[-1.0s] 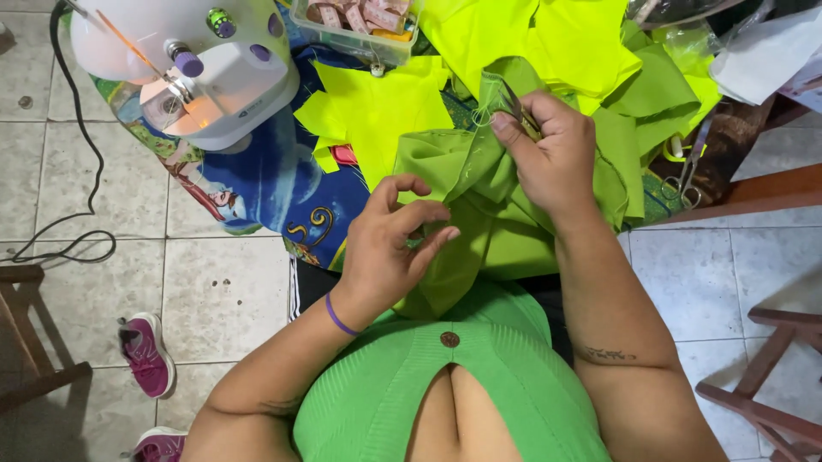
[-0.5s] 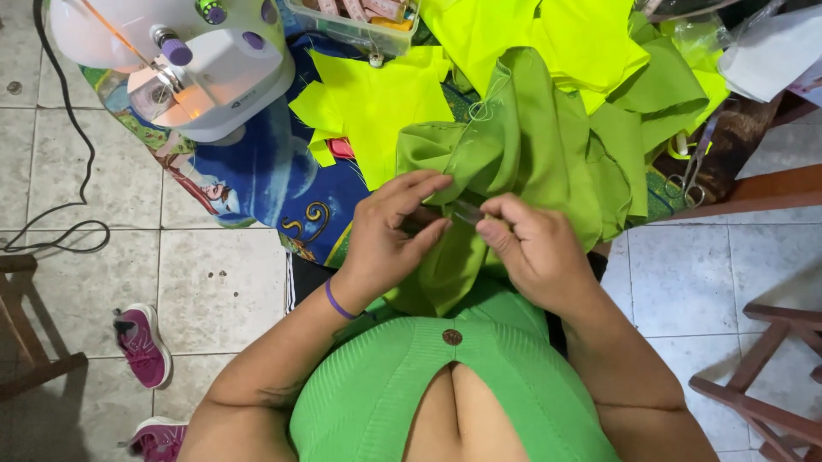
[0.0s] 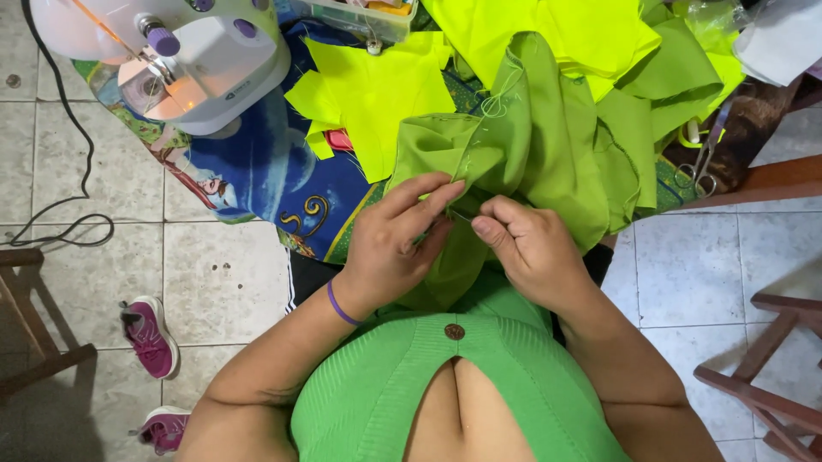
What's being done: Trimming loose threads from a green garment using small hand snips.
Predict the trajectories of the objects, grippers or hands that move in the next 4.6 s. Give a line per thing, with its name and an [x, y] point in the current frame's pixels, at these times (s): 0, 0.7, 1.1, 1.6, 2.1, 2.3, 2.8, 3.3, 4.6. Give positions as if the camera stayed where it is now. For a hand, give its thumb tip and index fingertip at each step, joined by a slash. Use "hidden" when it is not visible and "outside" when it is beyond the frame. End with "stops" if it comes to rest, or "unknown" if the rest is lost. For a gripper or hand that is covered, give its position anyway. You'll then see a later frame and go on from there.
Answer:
small thread snips: [467, 217] [467, 218] [466, 219] [468, 221] [469, 220] [467, 218] [464, 219] [471, 217] [498, 196]
left hand: [447, 215]/[465, 180] [445, 218]/[466, 178] [443, 221]/[467, 178] [445, 226]/[466, 175] [445, 224]/[466, 172] [445, 225]/[467, 174] [444, 225]/[468, 175] [444, 224]/[461, 167] [453, 256]/[449, 163]
right hand: [481, 217]/[480, 231] [483, 218]/[481, 233] [481, 219]/[483, 237] [481, 222]/[485, 235] [481, 221]/[483, 233] [480, 222]/[482, 234] [477, 221]/[486, 235] [487, 218]/[483, 234] [454, 186]/[470, 201]

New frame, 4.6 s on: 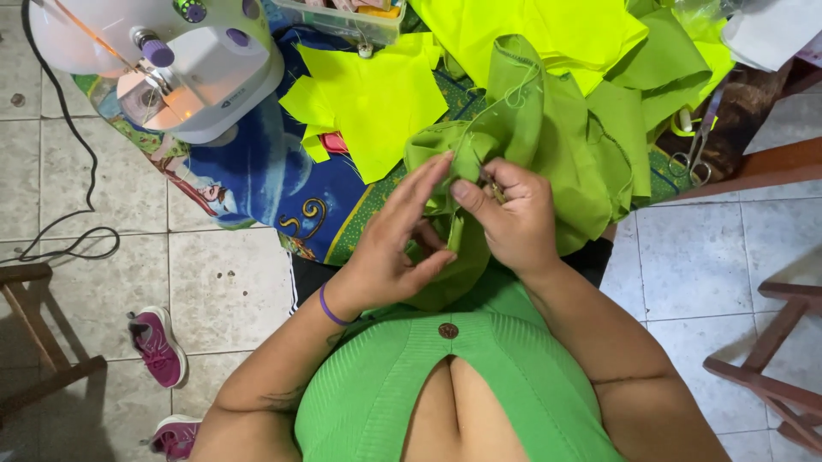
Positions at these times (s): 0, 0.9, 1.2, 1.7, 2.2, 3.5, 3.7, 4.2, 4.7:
olive green garment: [514, 154] [514, 146] [500, 166] [497, 170] [503, 167] [508, 164] [514, 164] [524, 163] [529, 160]
small thread snips: [492, 190] [465, 167] [458, 202] [447, 224] [448, 221] [454, 224] [453, 228] [455, 230] [468, 227]
left hand: [449, 251]/[440, 159] [423, 240]/[444, 204] [418, 213]/[426, 194] [432, 227]/[445, 197] [440, 226]/[452, 191] [444, 244]/[455, 173] [446, 248]/[462, 175] [456, 250]/[475, 172] [458, 251]/[474, 172]
right hand: [448, 182]/[465, 196] [444, 172]/[457, 189] [464, 206]/[460, 222] [455, 217]/[468, 244] [459, 216]/[475, 243] [463, 223]/[475, 242] [465, 224]/[478, 244] [468, 228]/[485, 248] [478, 225]/[490, 250]

